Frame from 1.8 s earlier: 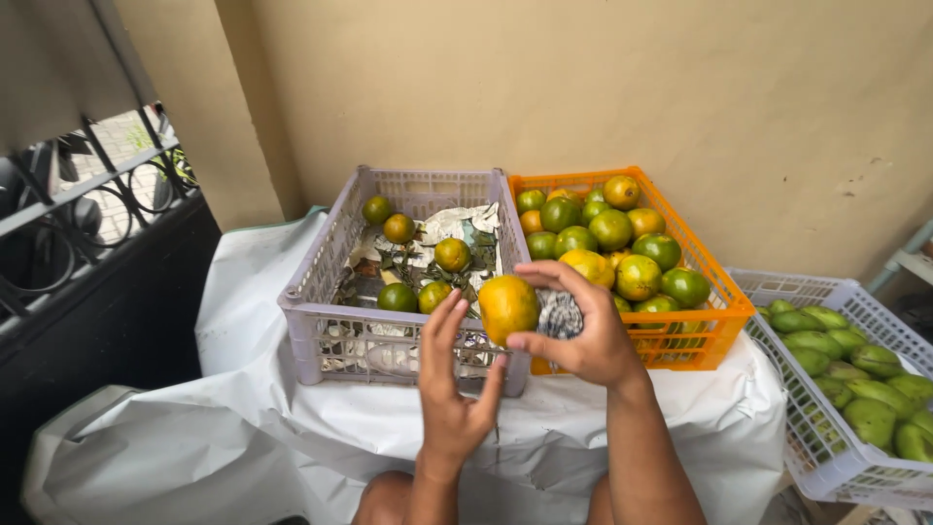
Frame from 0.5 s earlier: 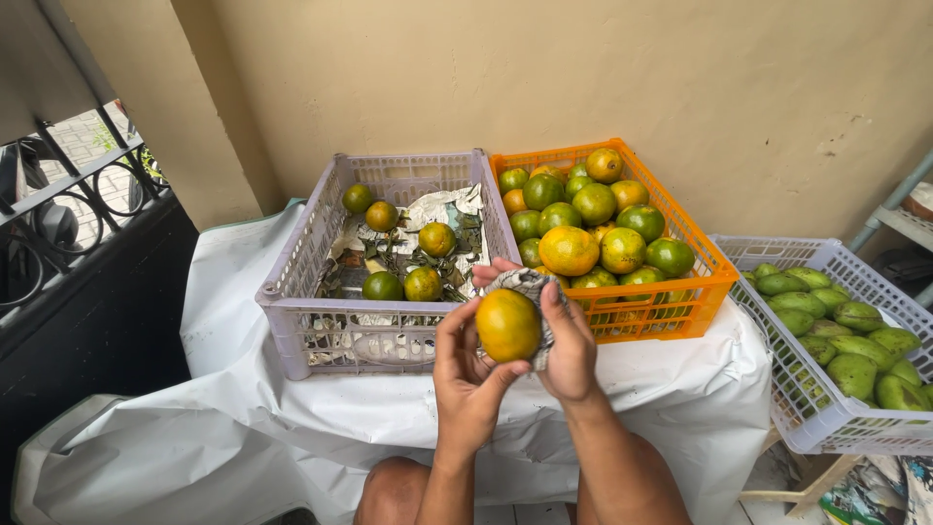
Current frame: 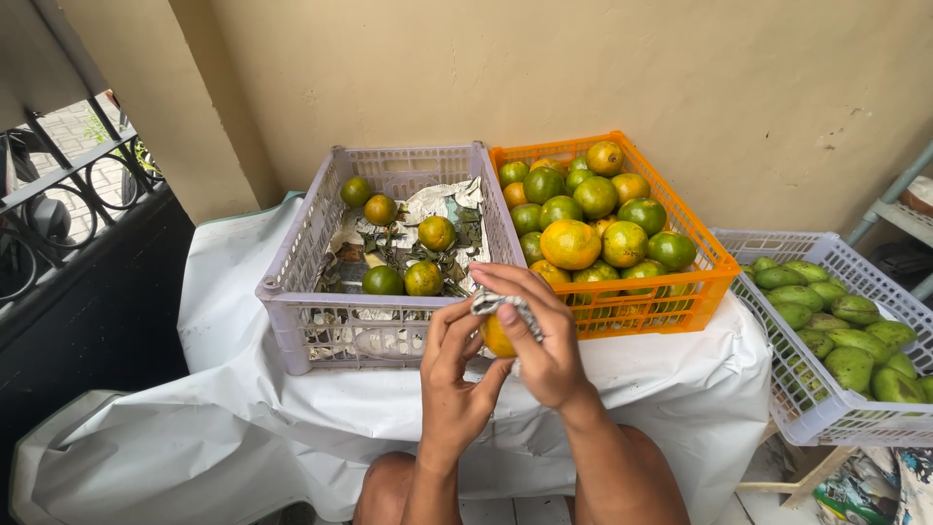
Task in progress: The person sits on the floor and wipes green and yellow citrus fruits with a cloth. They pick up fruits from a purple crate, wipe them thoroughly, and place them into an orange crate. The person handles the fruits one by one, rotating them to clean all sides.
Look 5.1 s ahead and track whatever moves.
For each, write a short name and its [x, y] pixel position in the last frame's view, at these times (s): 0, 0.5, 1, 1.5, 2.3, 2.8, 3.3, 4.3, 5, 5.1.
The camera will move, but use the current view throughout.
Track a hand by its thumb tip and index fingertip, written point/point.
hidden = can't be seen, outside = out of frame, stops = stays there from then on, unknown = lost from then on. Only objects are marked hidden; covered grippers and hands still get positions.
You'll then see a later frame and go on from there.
yellow-orange citrus fruit: [500, 332] [472, 312] [522, 336] [478, 319] [479, 319] [494, 330] [521, 353] [481, 324] [466, 322] [473, 320]
checkered cloth: [509, 309] [491, 322] [536, 312] [495, 333] [492, 335] [521, 320] [536, 327] [507, 338] [485, 335] [487, 341]
left hand: [510, 363]/[489, 313] [502, 346]/[455, 307] [532, 373]/[509, 316] [492, 358]/[471, 305] [497, 360]/[465, 310] [523, 368]/[470, 310] [529, 385]/[504, 332] [499, 355]/[465, 314] [478, 345]/[456, 314] [491, 354]/[466, 309]
right hand: [499, 308]/[473, 275] [488, 344]/[465, 295] [552, 304]/[501, 287] [470, 348]/[453, 308] [477, 359]/[449, 324] [524, 320]/[487, 277] [530, 319]/[487, 309] [504, 348]/[470, 308] [474, 348]/[451, 305] [480, 351]/[455, 311]

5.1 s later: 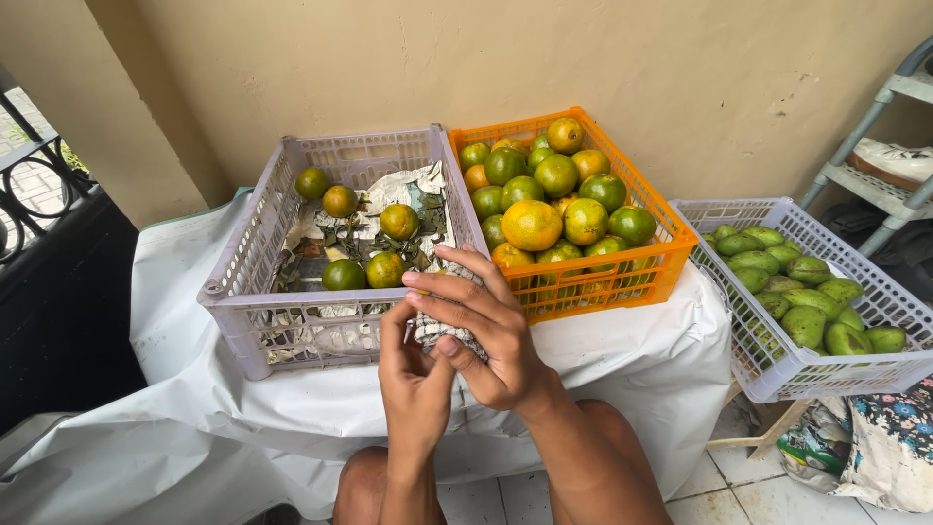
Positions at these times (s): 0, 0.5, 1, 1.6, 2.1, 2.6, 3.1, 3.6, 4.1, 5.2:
yellow-orange citrus fruit: [432, 309] [460, 318] [448, 324] [456, 315] [458, 326] [456, 308] [441, 305] [435, 307] [434, 308] [456, 308]
checkered cloth: [443, 331] [485, 293] [454, 322] [488, 299] [471, 310] [484, 274] [495, 308] [495, 314] [511, 313] [539, 271]
left hand: [455, 343]/[426, 297] [482, 360]/[430, 297] [470, 352]/[432, 296] [467, 358]/[424, 301] [480, 357]/[444, 294] [441, 337]/[446, 290] [426, 328]/[433, 284] [433, 337]/[415, 290] [423, 337]/[418, 293] [439, 328]/[440, 288]
right hand: [436, 343]/[409, 302] [489, 285]/[448, 251] [444, 334]/[416, 294] [503, 267]/[445, 251] [461, 312]/[427, 282] [501, 275]/[458, 246] [468, 300]/[475, 281] [477, 326]/[477, 307] [483, 324]/[487, 307] [567, 254]/[534, 224]

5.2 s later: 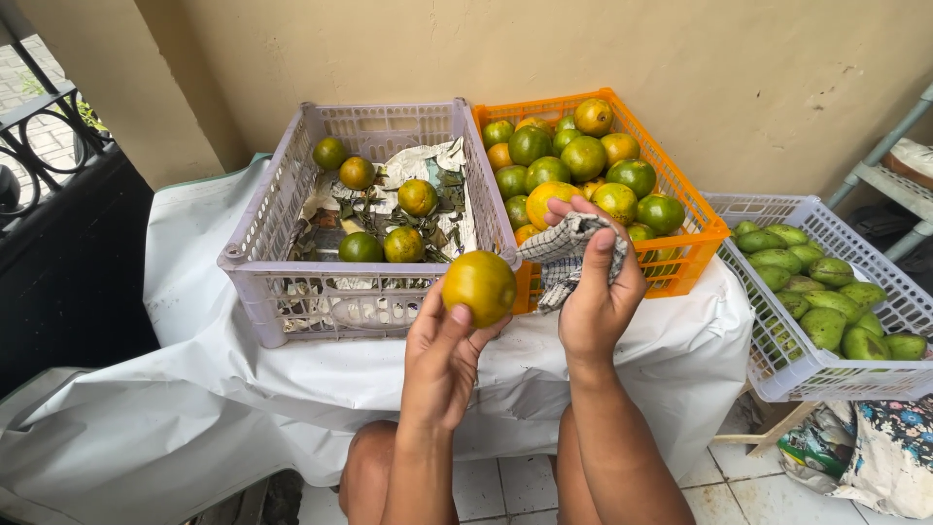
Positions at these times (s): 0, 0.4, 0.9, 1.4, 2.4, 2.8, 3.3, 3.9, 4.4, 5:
yellow-orange citrus fruit: [478, 287] [473, 283] [474, 290] [495, 303] [470, 304] [472, 306] [476, 307] [493, 312] [466, 306] [436, 288]
checkered cloth: [571, 252] [488, 311] [503, 266] [504, 262] [481, 283] [495, 303] [497, 305] [503, 278] [481, 320] [536, 268]
left hand: [460, 306]/[462, 266] [494, 324]/[446, 272] [474, 316]/[441, 261] [496, 330]/[470, 263] [483, 333]/[443, 289] [446, 314]/[452, 286] [456, 318]/[452, 287] [501, 338]/[469, 286] [468, 330]/[445, 293] [426, 314]/[397, 277]
right hand: [604, 236]/[569, 203] [477, 330]/[440, 294] [514, 258]/[472, 225] [530, 256]/[465, 238] [490, 298]/[469, 230] [504, 314]/[468, 255] [509, 315]/[473, 255] [524, 275]/[470, 256] [486, 343]/[444, 295] [521, 268]/[504, 233]

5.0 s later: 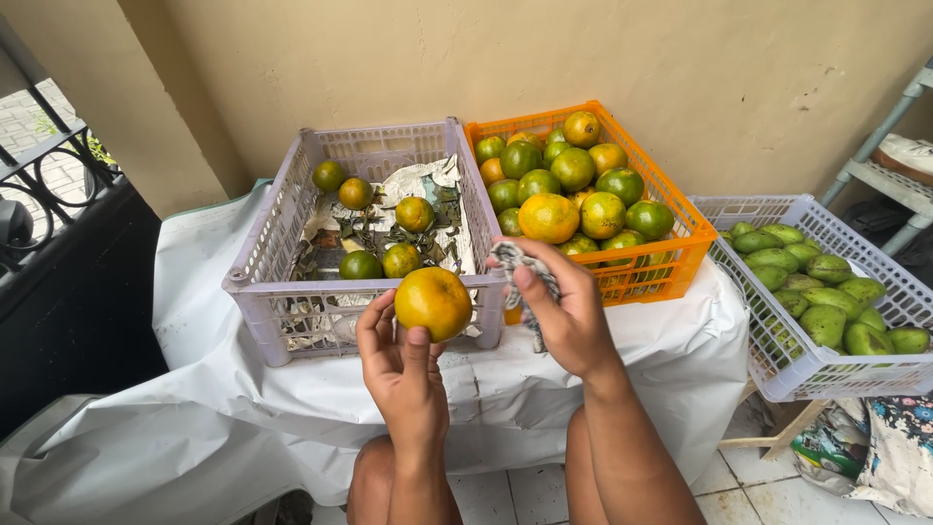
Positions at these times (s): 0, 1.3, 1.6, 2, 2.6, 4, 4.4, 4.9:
yellow-orange citrus fruit: [433, 303] [593, 161] [579, 179] stops
checkered cloth: [525, 280] [614, 152] [601, 148] [553, 151] [377, 192] [405, 174] [395, 178] [386, 178]
green-yellow citrus fruit: [401, 261] [401, 261] [401, 261] [401, 261] [401, 261] [390, 189] [375, 188] [347, 178]
left hand: [422, 329]/[394, 294] [465, 331]/[465, 310] [458, 328]/[459, 307] [421, 306]/[419, 285] [359, 195]/[351, 187] [366, 283]/[372, 265] [364, 221]/[364, 187] [388, 183]/[359, 156]
right hand: [509, 281]/[493, 248] [583, 180]/[609, 139] [579, 170]/[598, 147] [538, 169]/[547, 139] [381, 232]/[382, 205] [392, 208]/[403, 160] [386, 212]/[385, 160] [373, 205]/[371, 159]

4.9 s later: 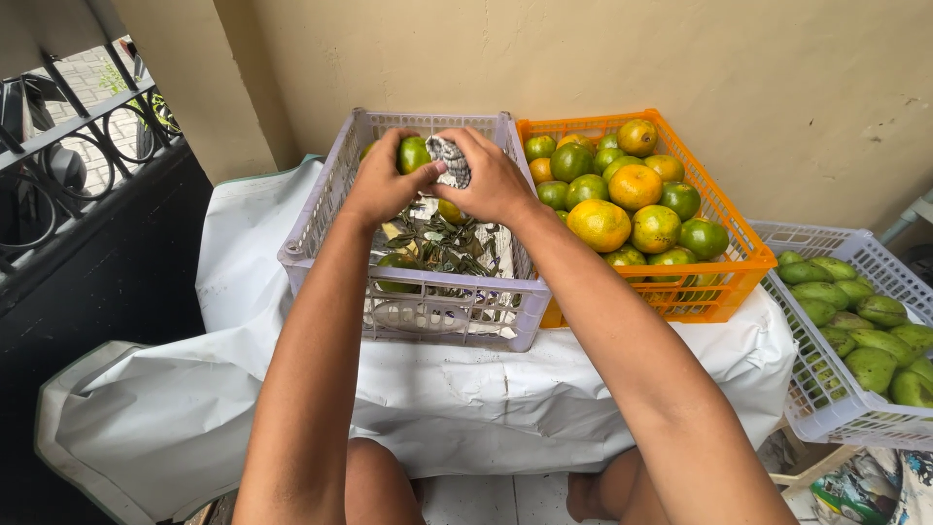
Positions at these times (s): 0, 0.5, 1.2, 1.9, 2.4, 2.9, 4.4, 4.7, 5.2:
checkered cloth: [448, 160] [498, 181] [559, 186] [693, 360] [673, 487] outside [507, 156] [488, 173] [497, 177]
green-yellow citrus fruit: [415, 156] [426, 138] [526, 185] [544, 209] [567, 219] [565, 218] [512, 204] [497, 212] [506, 222]
left hand: [447, 166]/[420, 137] [446, 157]/[421, 108] [538, 214]/[510, 164] [539, 229]/[511, 187] [547, 241]/[528, 200] [546, 239]/[528, 198] [517, 207]/[496, 175] [509, 212]/[492, 180] [515, 223]/[489, 178]
right hand: [431, 187]/[435, 140] [489, 179]/[476, 168] [555, 193]/[554, 178] [729, 341]/[655, 290] outside outside [514, 188]/[503, 159] [503, 192]/[488, 166] [509, 196]/[495, 170]

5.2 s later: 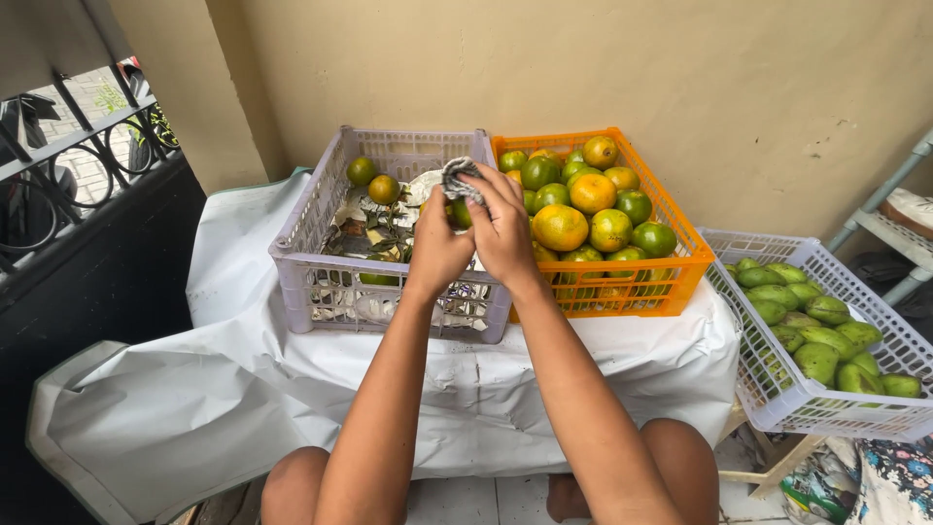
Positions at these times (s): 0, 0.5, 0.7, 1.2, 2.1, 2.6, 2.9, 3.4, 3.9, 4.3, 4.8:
checkered cloth: [462, 179] [465, 184] [489, 166] [471, 173] [460, 183] [462, 177] [470, 167] [462, 179] [498, 176] [465, 184] [484, 171]
right hand: [473, 196]/[460, 173] [474, 198]/[459, 178] [487, 189]/[471, 171] [477, 194]/[465, 180] [462, 204]/[453, 181] [467, 198]/[454, 180] [473, 191]/[461, 169] [467, 203]/[455, 173] [499, 187]/[485, 199] [474, 200]/[458, 183] [483, 192]/[469, 187]

